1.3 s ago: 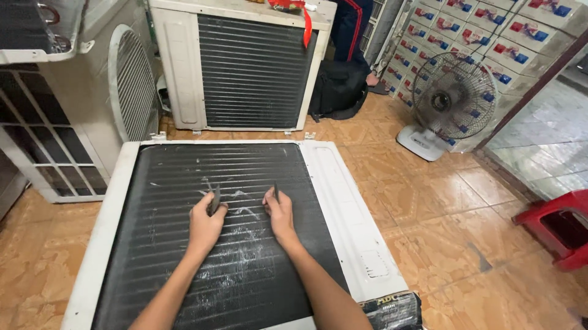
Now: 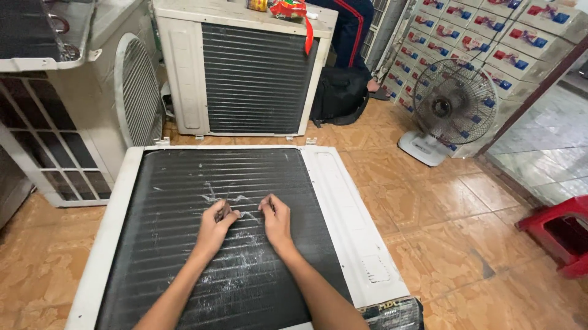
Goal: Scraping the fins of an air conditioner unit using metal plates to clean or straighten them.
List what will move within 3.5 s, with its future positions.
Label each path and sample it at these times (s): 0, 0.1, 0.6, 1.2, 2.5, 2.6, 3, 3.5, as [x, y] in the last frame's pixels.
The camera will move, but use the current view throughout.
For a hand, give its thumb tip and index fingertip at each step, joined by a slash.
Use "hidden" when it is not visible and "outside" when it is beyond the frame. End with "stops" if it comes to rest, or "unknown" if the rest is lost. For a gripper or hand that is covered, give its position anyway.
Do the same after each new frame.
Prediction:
small dark metal plate: [223, 210] [222, 210] [223, 211] [227, 212] [235, 211] [233, 214] [237, 216] [244, 213]
small dark metal plate: [271, 204] [267, 205] [270, 202] [271, 202] [261, 208] [265, 206] [259, 212] [266, 204]
left hand: [238, 212]/[231, 218] [237, 211]/[229, 218] [240, 213]/[232, 218] [242, 213]/[233, 221] [244, 216]/[239, 219] [245, 216]/[238, 221] [246, 220]/[241, 223] [253, 220]/[251, 221]
right hand: [262, 201]/[259, 209] [257, 206]/[256, 212] [263, 203]/[259, 208] [263, 200]/[261, 209] [254, 211]/[252, 216] [258, 209]/[255, 213] [251, 212]/[248, 214] [255, 207]/[252, 211]

